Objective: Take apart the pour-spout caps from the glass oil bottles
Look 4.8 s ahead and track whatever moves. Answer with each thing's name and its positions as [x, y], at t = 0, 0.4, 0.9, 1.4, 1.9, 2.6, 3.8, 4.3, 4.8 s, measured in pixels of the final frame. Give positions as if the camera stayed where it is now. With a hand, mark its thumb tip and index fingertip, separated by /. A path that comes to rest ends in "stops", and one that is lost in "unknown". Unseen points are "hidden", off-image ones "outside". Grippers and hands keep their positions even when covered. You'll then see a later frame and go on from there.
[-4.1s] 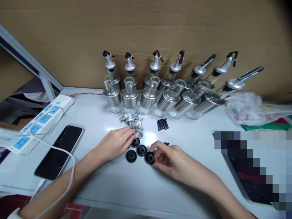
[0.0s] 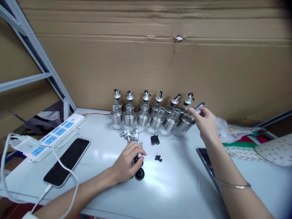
black round stopper: [136, 159] [135, 153] stops
glass oil bottle with steel sleeve: [185, 123] [199, 121] [155, 162] [149, 165] [145, 171] [142, 169] [138, 169] [170, 143] [189, 128]
silver pour spout: [196, 110] [224, 99] [166, 130] [160, 133] [161, 131] [160, 131] [161, 136] [185, 125] [202, 117]
black round stopper: hidden hidden [164, 135] [159, 138] [159, 136] [158, 136] hidden hidden hidden
black spout lever: [199, 106] [228, 97] [167, 119] hidden hidden hidden [161, 130] [187, 122] [206, 116]
left hand: [142, 157]/[145, 158] [139, 155]/[142, 150] [166, 179]/[155, 149] [158, 180]/[153, 157] [139, 181]/[161, 170] [135, 172]/[162, 164] [125, 173]/[157, 162] [154, 163]/[168, 169] [162, 186]/[167, 190]
right hand: [190, 109]/[194, 109] [208, 92]/[212, 99] [155, 117]/[160, 129] [151, 116]/[158, 131] [156, 113]/[161, 127] [156, 113]/[158, 126] [152, 141]/[155, 143] unknown

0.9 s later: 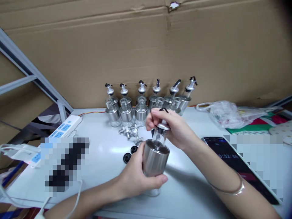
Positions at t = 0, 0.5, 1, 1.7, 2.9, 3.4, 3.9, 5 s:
glass oil bottle with steel sleeve: [155, 159] [150, 162] [144, 171] [141, 169] [136, 169] [172, 136] [192, 117] [182, 113]
silver pour spout: [163, 124] [158, 128] [159, 126] [158, 126] [158, 132] [186, 115] [207, 103] [142, 139]
black spout lever: [164, 111] hidden hidden hidden [158, 125] [190, 111] [211, 101] [143, 129]
left hand: [167, 178]/[155, 144] [159, 179]/[153, 154] [133, 188]/[161, 170] [130, 177]/[161, 163] [120, 178]/[156, 162] [153, 162]/[170, 166] [164, 185]/[170, 187] [144, 148]/[145, 138]
right hand: [148, 111]/[156, 124] [146, 110]/[155, 126] [150, 106]/[158, 122] [151, 106]/[156, 120] [147, 140]/[152, 141] unknown

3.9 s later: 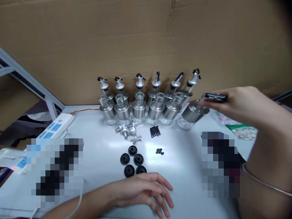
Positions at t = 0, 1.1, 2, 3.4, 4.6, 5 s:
silver pour spout: [211, 99] [140, 140] [138, 145] [150, 172] [146, 164] [143, 153]
black round stopper: hidden hidden hidden hidden [140, 169] [136, 156]
black spout lever: [216, 97] [142, 130] [144, 142] [172, 132] [149, 132] [149, 132]
small black spout plug: hidden hidden hidden [156, 164] [150, 154] hidden
left hand: [165, 191]/[171, 191] [143, 152]/[144, 138] [138, 150]/[137, 151] [157, 182]/[150, 173] [155, 176]/[147, 164] [148, 159]/[143, 150]
right hand: [199, 106]/[204, 105] [134, 129]/[133, 135] [131, 149]/[141, 142] [176, 129]/[178, 133] [149, 138]/[158, 145] [146, 146]/[158, 153]

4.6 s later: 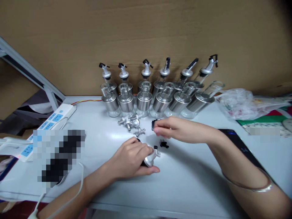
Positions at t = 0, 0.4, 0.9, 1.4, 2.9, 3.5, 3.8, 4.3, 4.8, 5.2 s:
silver pour spout: [151, 158] [148, 147] [146, 132] [153, 138] [143, 141] [144, 142] [144, 145] [142, 148] [149, 142] [152, 137]
black round stopper: [144, 162] [141, 149] [143, 139] [156, 145] hidden hidden hidden hidden hidden [158, 140]
small black spout plug: [156, 147] hidden hidden hidden [162, 141] hidden hidden hidden hidden hidden
left hand: [161, 170]/[151, 158] [153, 152]/[148, 144] [148, 146]/[143, 130] [145, 139]/[149, 137] [142, 139]/[143, 140] [142, 140]/[143, 141] [145, 145]/[145, 144] [143, 148]/[145, 146] [149, 141]/[145, 140] [150, 135]/[146, 135]
right hand: [155, 131]/[163, 139] [152, 139]/[165, 147] [149, 126]/[158, 135] [149, 126]/[156, 135] [169, 139]/[166, 144] [164, 145]/[166, 150] [161, 144]/[167, 148] [159, 142]/[165, 147] [154, 141]/[154, 134] [156, 142]/[156, 143]

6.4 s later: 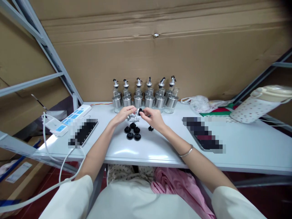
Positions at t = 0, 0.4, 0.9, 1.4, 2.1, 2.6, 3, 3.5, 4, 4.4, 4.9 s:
silver pour spout: [136, 111] [132, 112] [124, 111] [126, 117] [123, 120] [125, 117] [127, 116] hidden hidden hidden hidden
black round stopper: [140, 112] [138, 112] [141, 112] [145, 128] [141, 133] stops
glass oil bottle with steel sleeve: [169, 95] [169, 95] [169, 95] [169, 95] [169, 95] [169, 95] [169, 95] [169, 95] [168, 95] [185, 55] [147, 104]
silver and black pour-spout cap: [172, 82] [172, 82] [172, 82] [172, 82] [172, 82] [172, 82] [172, 82] [172, 82] [172, 82] [213, 8] [153, 78]
left hand: [137, 107]/[133, 114] [134, 107]/[130, 114] [126, 106]/[121, 113] [128, 118]/[124, 121] [127, 121]/[124, 119] [127, 120]/[123, 118] [128, 114]/[124, 116] [125, 108]/[124, 111] [127, 110]/[125, 112] [126, 99]/[127, 98] [156, 114]/[148, 105]
right hand: [139, 113]/[143, 116] [138, 115]/[140, 115] [141, 115]/[140, 113] [147, 130]/[144, 129] [143, 134]/[140, 131] [144, 125]/[143, 123] [145, 119]/[144, 116] [178, 78]/[181, 77] [172, 73]/[173, 74] [208, 9]/[202, 8] [144, 81]/[148, 71]

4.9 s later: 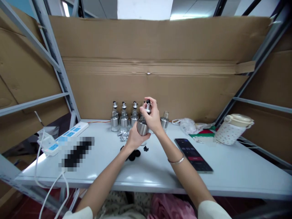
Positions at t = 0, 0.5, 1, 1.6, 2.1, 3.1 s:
glass oil bottle with steel sleeve: [143, 126] [143, 131] [144, 134] [141, 132] [141, 130] [169, 126]
silver and black pour-spout cap: [148, 106] [146, 113] [147, 112] [146, 113] [153, 111] [174, 116]
left hand: [151, 135]/[144, 126] [150, 138]/[142, 130] [149, 143]/[147, 137] [135, 135]/[147, 137] [141, 132]/[147, 136] [117, 125]/[116, 118]
right hand: [141, 108]/[144, 101] [140, 113]/[142, 110] [143, 103]/[146, 109] [145, 101]/[145, 109] [154, 103]/[154, 108] [168, 118]/[172, 119]

